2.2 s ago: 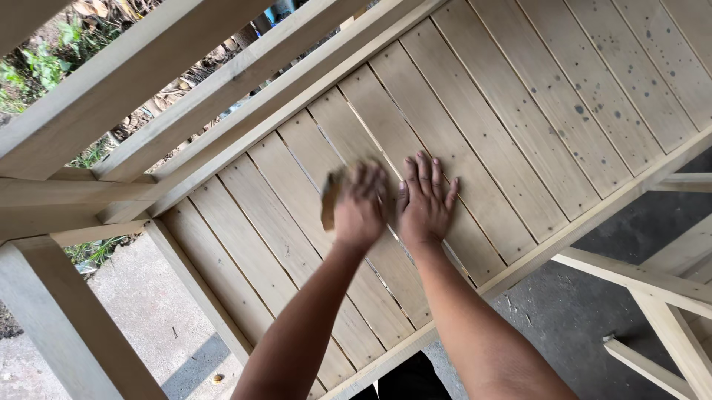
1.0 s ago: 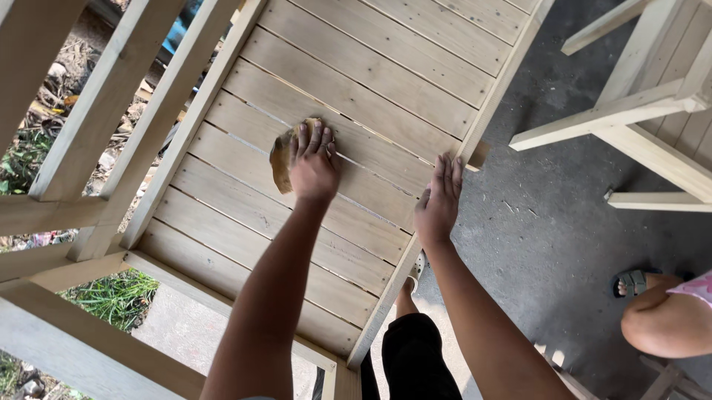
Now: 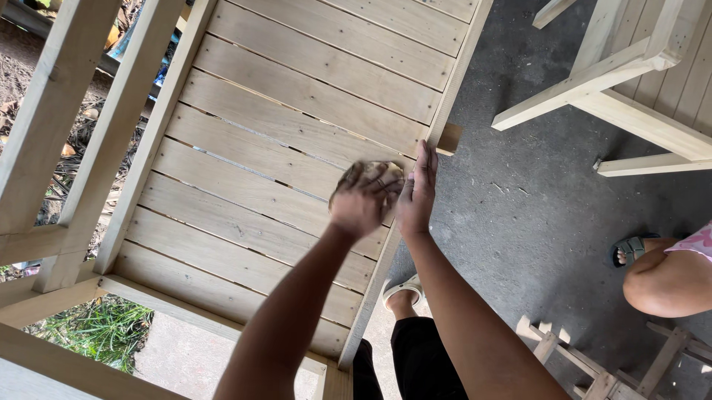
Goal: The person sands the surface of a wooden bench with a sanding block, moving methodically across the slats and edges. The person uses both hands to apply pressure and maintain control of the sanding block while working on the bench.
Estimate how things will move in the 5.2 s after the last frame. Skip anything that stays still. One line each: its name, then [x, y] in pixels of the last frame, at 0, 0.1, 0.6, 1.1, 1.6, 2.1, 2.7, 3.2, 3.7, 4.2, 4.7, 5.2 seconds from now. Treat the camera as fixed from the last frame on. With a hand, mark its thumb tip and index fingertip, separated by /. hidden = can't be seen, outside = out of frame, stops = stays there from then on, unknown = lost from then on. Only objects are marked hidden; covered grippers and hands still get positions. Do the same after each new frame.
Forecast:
tan sheet of sandpaper: [364, 187] [339, 167] [356, 186] [332, 176] [350, 188] [339, 180] [341, 183] [346, 179] [356, 166] [347, 161] [268, 86] [271, 91]
left hand: [389, 188]/[395, 180] [379, 174]/[385, 162] [376, 182]/[385, 167] [376, 178]/[381, 168] [378, 184]/[385, 180] [375, 179]/[378, 167] [373, 188]/[375, 168] [377, 176]/[382, 164] [381, 166]/[385, 145] [383, 162]/[376, 133] [297, 117]/[299, 111] [299, 115]/[302, 108]

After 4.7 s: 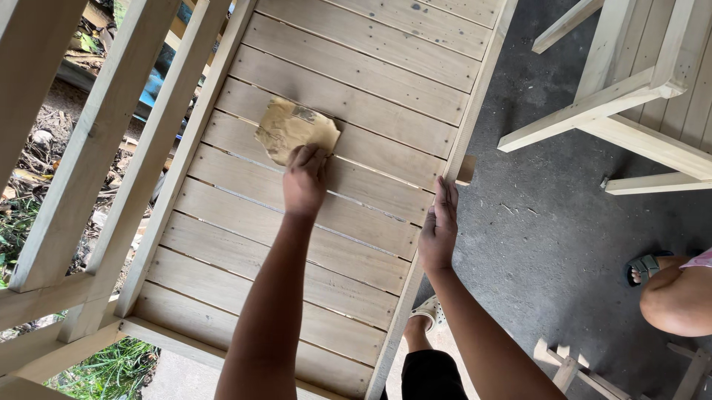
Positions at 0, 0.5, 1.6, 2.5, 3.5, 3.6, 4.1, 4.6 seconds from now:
tan sheet of sandpaper: [296, 132] [298, 136] [307, 154] [396, 191] [386, 209] [387, 205] [388, 193] [374, 223]
left hand: [324, 160]/[325, 154] [324, 158]/[327, 151] [343, 166]/[346, 159] [419, 220]/[425, 211] [412, 234]/[414, 204] [417, 231]/[417, 202] [416, 218]/[417, 189] [399, 258]/[404, 231]
right hand: [435, 207]/[439, 178] [433, 208]/[436, 178] [437, 207]/[438, 178] [441, 205]/[443, 179] [427, 204]/[440, 168] [430, 201]/[442, 164] [427, 187]/[437, 151] [424, 189]/[440, 161]

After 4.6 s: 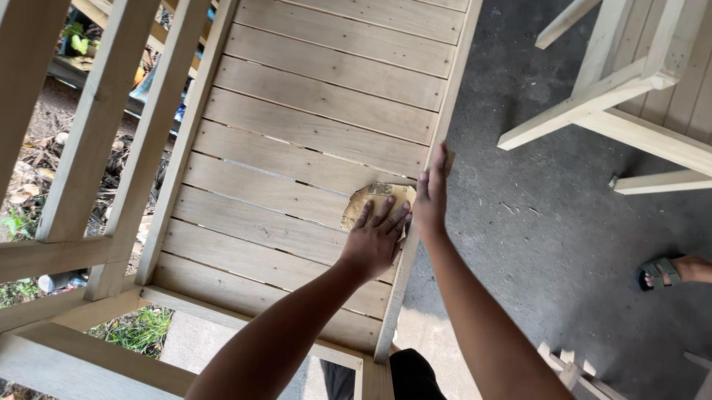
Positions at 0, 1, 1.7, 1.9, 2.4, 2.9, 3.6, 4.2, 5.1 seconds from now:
tan sheet of sandpaper: [377, 207] [403, 193] [331, 172] [386, 190] [413, 198] [381, 201] [354, 209] [378, 210] [375, 158]
left hand: [401, 242]/[407, 214] [426, 214]/[433, 195] [357, 180]/[361, 165] [406, 188]/[405, 176] [436, 205]/[437, 183] [392, 222]/[404, 208] [366, 225]/[375, 222] [383, 228]/[402, 220] [290, 168]/[276, 148]
right hand: [427, 171]/[442, 142] [440, 206]/[452, 181] [435, 208]/[450, 183] [438, 209]/[453, 182] [449, 210]/[465, 184] [444, 213]/[459, 182] [447, 219]/[464, 190] [442, 207]/[461, 182] [375, 174]/[377, 135]

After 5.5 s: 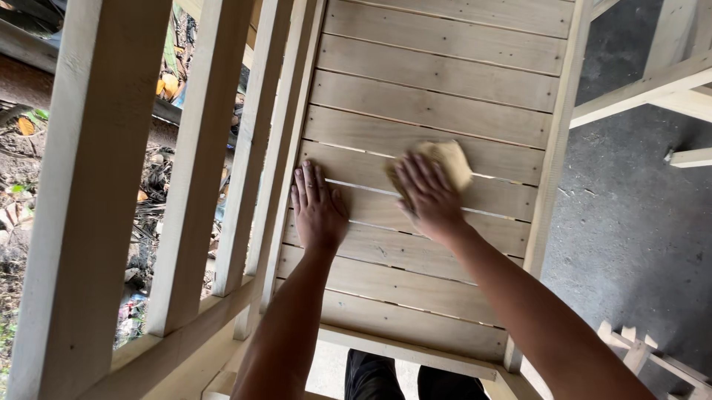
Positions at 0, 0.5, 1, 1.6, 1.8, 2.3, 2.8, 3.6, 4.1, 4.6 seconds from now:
tan sheet of sandpaper: [434, 169] [467, 183] [467, 191] [385, 181] [466, 200] [380, 183] [340, 142] [385, 149] [355, 144] [340, 159]
left hand: [337, 190]/[315, 166] [338, 191]/[316, 166] [337, 193]/[315, 168] [335, 194]/[313, 169] [335, 195]/[313, 171] [342, 201]/[330, 192] [360, 225]/[354, 218] [366, 262]/[357, 219] stops
right hand: [393, 200]/[396, 161] [433, 192]/[430, 166] [432, 195]/[431, 174] [360, 199]/[354, 177] [435, 209]/[429, 189] [355, 206]/[346, 183] [317, 171]/[305, 153] [358, 174]/[346, 156] [331, 166]/[324, 147] [325, 190]/[312, 173]

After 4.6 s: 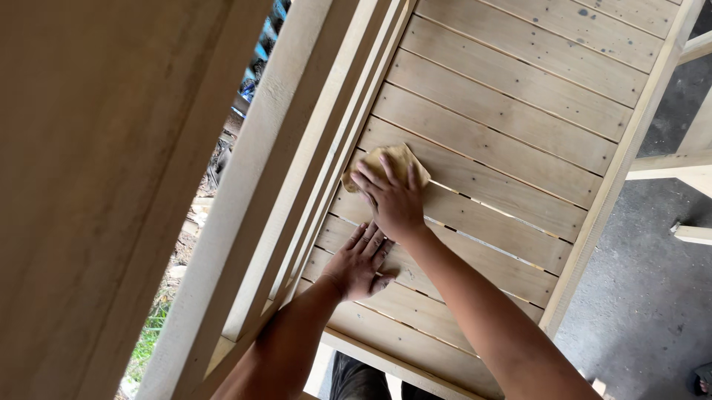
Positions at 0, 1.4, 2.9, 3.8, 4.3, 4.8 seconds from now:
tan sheet of sandpaper: [386, 169] [404, 156] [529, 246] [437, 180] [449, 181] [477, 188]
right hand: [364, 196]/[355, 176] [377, 177]/[370, 159] [498, 244]/[504, 222] [409, 184]/[413, 162] [425, 181]/[431, 163] [457, 186]/[463, 168]

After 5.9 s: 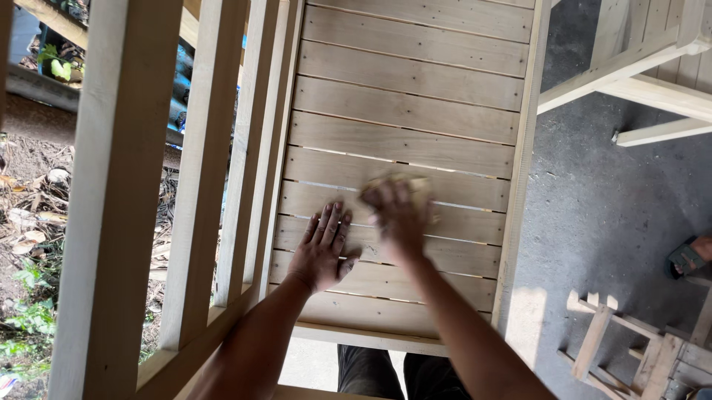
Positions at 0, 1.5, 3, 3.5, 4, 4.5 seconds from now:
tan sheet of sandpaper: [398, 197] [383, 188] [384, 221] [393, 234] [376, 245] [348, 252]
left hand: [357, 255]/[346, 213] [351, 218]/[323, 188] [379, 232]/[360, 224] [407, 202]/[386, 197] [372, 209]/[350, 211] [343, 220]/[321, 217]
right hand: [374, 216]/[372, 199] [363, 221]/[343, 205] [371, 218]/[363, 212] [332, 181]/[306, 169] stops

